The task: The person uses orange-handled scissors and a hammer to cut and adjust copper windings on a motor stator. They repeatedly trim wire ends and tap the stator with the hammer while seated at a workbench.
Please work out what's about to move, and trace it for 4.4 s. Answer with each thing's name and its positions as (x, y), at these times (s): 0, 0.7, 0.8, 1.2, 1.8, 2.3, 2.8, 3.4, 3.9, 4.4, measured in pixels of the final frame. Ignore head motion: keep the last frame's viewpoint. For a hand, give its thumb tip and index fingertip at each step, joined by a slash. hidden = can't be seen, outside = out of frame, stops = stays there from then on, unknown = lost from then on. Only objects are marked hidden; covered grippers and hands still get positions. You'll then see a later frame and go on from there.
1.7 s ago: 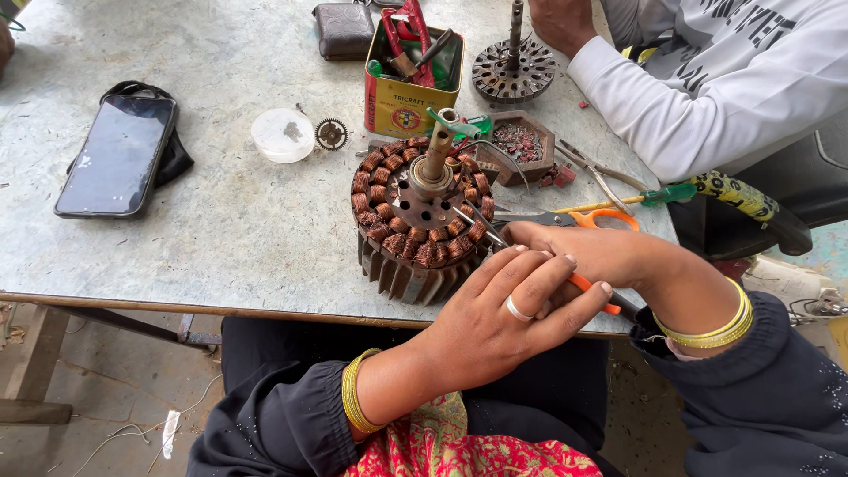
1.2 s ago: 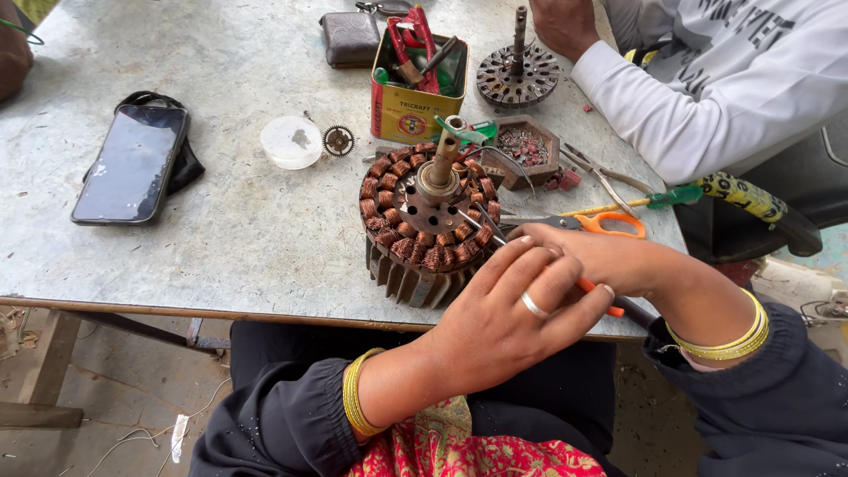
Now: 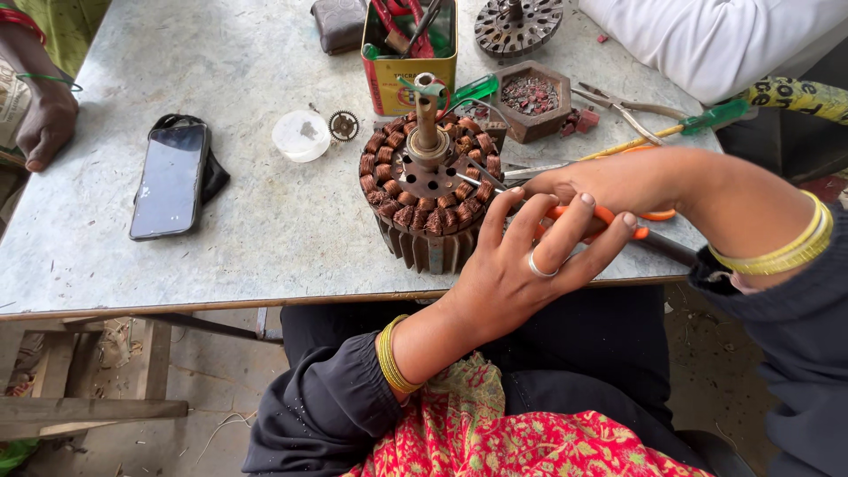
small orange-handled scissors: (556, 209) (570, 197) (570, 199) (573, 216) (536, 252) (431, 298) (391, 284) (383, 286) (377, 278) (359, 256)
claw hammer: (666, 246) (666, 246) (666, 246) (666, 246) (666, 246) (666, 246) (666, 246) (666, 246) (642, 250) (635, 247)
left hand: (583, 251)/(627, 224) (576, 244)/(626, 210) (573, 242)/(626, 213) (579, 256)/(616, 237) (546, 273)/(588, 280) (451, 341)/(444, 343) (394, 296)/(369, 323) (410, 325)/(357, 325) (359, 320)/(344, 321) (342, 298)/(322, 278)
right hand: (554, 236)/(526, 224) (572, 247)/(526, 224) (567, 245)/(529, 218) (570, 255)/(577, 250) (548, 202)/(523, 130) (474, 233)/(477, 163) (440, 258)/(445, 195) (430, 272)/(425, 214) (651, 269)/(660, 235) (599, 259)/(602, 220)

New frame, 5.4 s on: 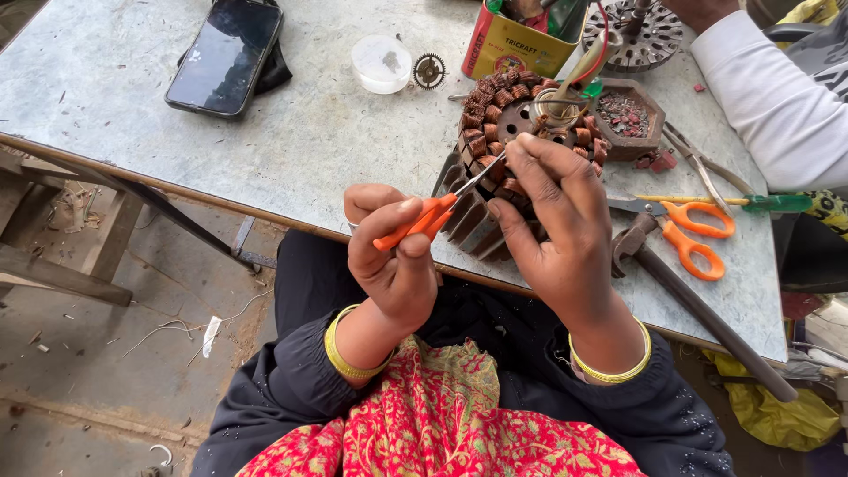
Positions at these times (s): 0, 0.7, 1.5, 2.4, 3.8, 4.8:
small orange-handled scissors: (441, 207) (445, 205) (459, 210) (467, 225) (460, 217) (454, 230)
claw hammer: (689, 299) (689, 299) (689, 299) (689, 299) (666, 260) (581, 189)
motor stator with copper windings: (533, 135) (536, 135) (543, 136) (553, 147) (550, 139) (550, 139)
left hand: (423, 240)/(412, 205) (425, 231)/(411, 212) (440, 249)/(408, 212) (466, 300)/(419, 256) (422, 293)/(432, 242) (428, 261)/(425, 251)
right hand: (494, 200)/(511, 147) (496, 194)/(509, 175) (495, 195)/(516, 145) (494, 213)/(519, 142) (687, 315)/(719, 254) (616, 266)/(603, 223)

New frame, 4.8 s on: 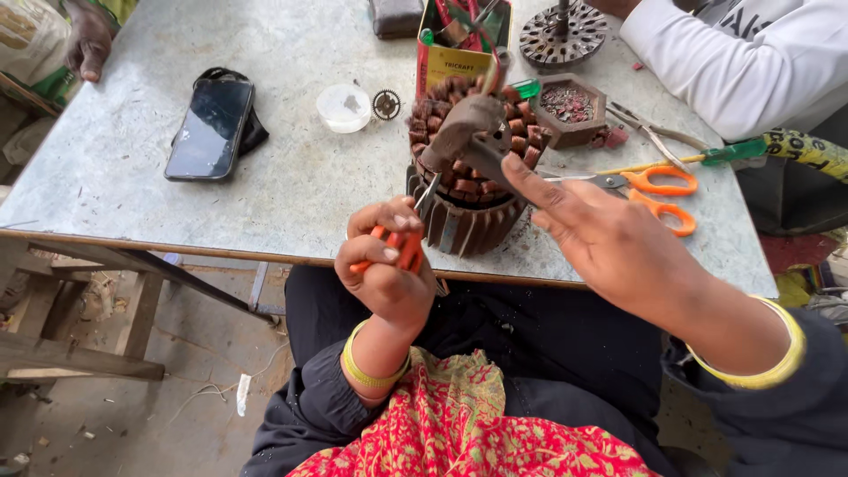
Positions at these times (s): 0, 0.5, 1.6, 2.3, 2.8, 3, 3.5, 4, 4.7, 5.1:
small orange-handled scissors: (408, 228) (410, 228) (416, 222) (471, 261) (502, 296) (519, 297) (564, 292) (561, 291) (555, 305) (543, 313)
claw hammer: (504, 168) (515, 140) (557, 167) (681, 252) stops
motor stator with copper windings: (474, 138) (474, 138) (474, 138) (474, 138) (474, 138) (474, 138) (474, 138) (477, 133) (493, 151) (483, 146)
left hand: (388, 257)/(390, 253) (390, 287)/(405, 258) (375, 276)/(411, 280) (423, 367)/(478, 340) (578, 386)/(622, 397) (591, 395)/(641, 384) (488, 229)/(407, 86) (498, 88)/(480, 85) (514, 114)/(502, 104) (505, 112)/(496, 95)
right hand: (559, 230)/(531, 194) (564, 215)/(542, 140) (578, 230)/(580, 172) (685, 262)/(675, 236) (543, 354)/(518, 313) (556, 339)/(513, 325) (568, 327)/(540, 290) (570, 327)/(539, 293) (567, 340)/(539, 310) (555, 347)/(527, 317)

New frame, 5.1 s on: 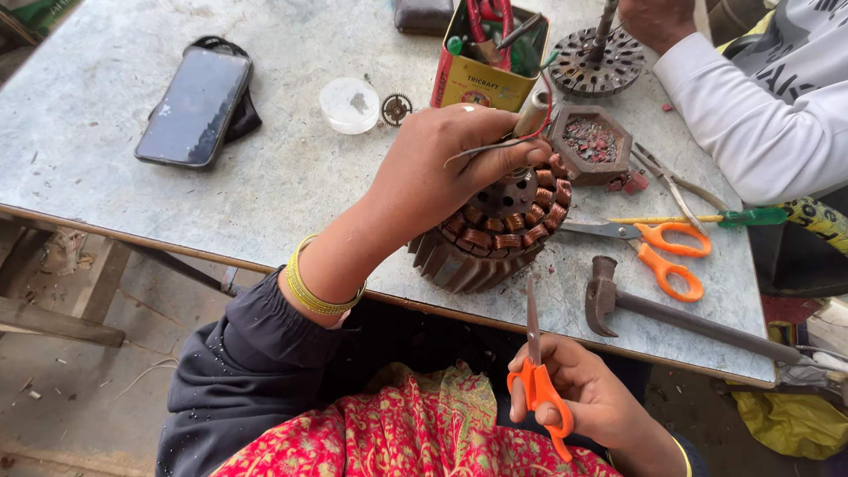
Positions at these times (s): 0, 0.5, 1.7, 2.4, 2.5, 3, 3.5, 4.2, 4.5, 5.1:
small orange-handled scissors: (535, 367) (513, 348) (530, 310) (547, 319) (542, 319) (537, 308) (533, 296) (538, 303) (539, 301) (532, 295)
left hand: (535, 157)/(527, 133) (534, 144)/(525, 123) (560, 176)/(525, 141) (546, 159)/(516, 158) (548, 161)/(512, 160) (540, 158)/(499, 158) (535, 157)/(526, 131) (532, 163)/(507, 142) (536, 165)/(501, 147) (540, 169)/(511, 136)
right hand: (544, 410)/(517, 366) (532, 392)/(497, 355) (515, 340)/(513, 313) (561, 362)/(525, 343) (548, 367)/(516, 338) (527, 353)/(524, 347) (547, 338)/(506, 330) (530, 340)/(523, 340) (529, 344)/(520, 341) (541, 348)/(509, 333)

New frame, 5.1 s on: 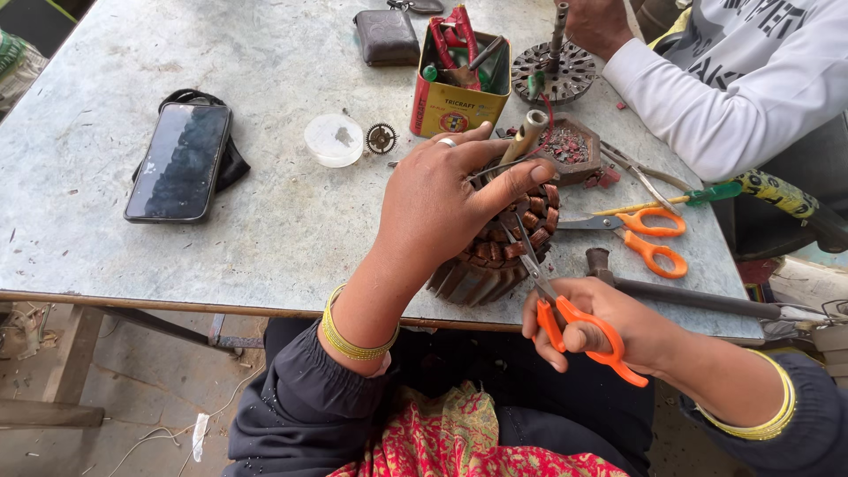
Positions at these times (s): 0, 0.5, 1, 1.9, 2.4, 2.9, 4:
small orange-handled scissors: (550, 294) (551, 299) (553, 308) (567, 323) (558, 314) (570, 303) (550, 302)
left hand: (546, 179)/(510, 152) (542, 180)/(506, 148) (577, 335)/(540, 227) (578, 371)/(636, 358) (570, 356)/(628, 339) (555, 389)/(543, 354) (595, 347)/(572, 294)
right hand: (572, 341)/(531, 333) (546, 338)/(550, 347) (567, 338)/(545, 346) (601, 366)/(550, 332) (603, 330)/(559, 315) (589, 327)/(549, 331) (539, 334)/(535, 323)

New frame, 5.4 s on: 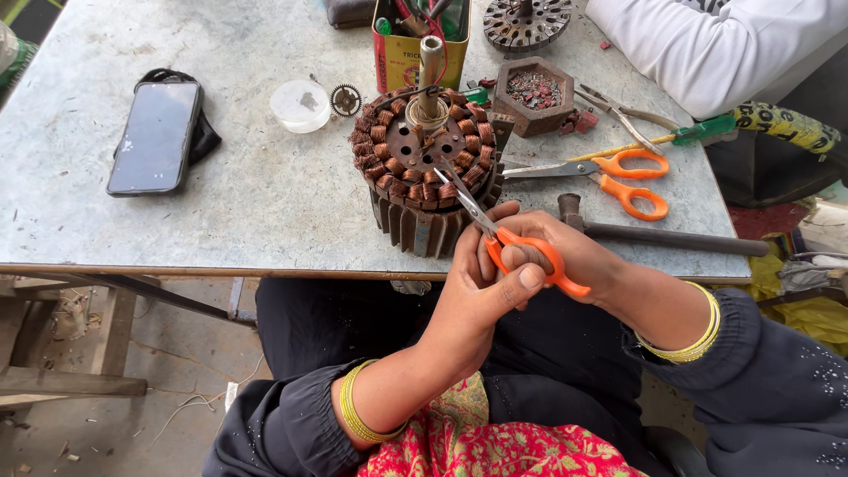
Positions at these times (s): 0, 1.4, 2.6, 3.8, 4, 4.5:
small orange-handled scissors: (498, 237) (531, 253) (522, 257) (503, 237) (499, 224) (500, 244)
left hand: (530, 271)/(511, 209) (530, 316)/(502, 224) (416, 97)/(426, 97) (420, 111)/(425, 86) stops
right hand: (501, 258)/(497, 276) (552, 280)/(521, 290) (525, 296)/(515, 290) (497, 273)/(491, 269) (505, 258)/(484, 261) (486, 276)/(489, 277)

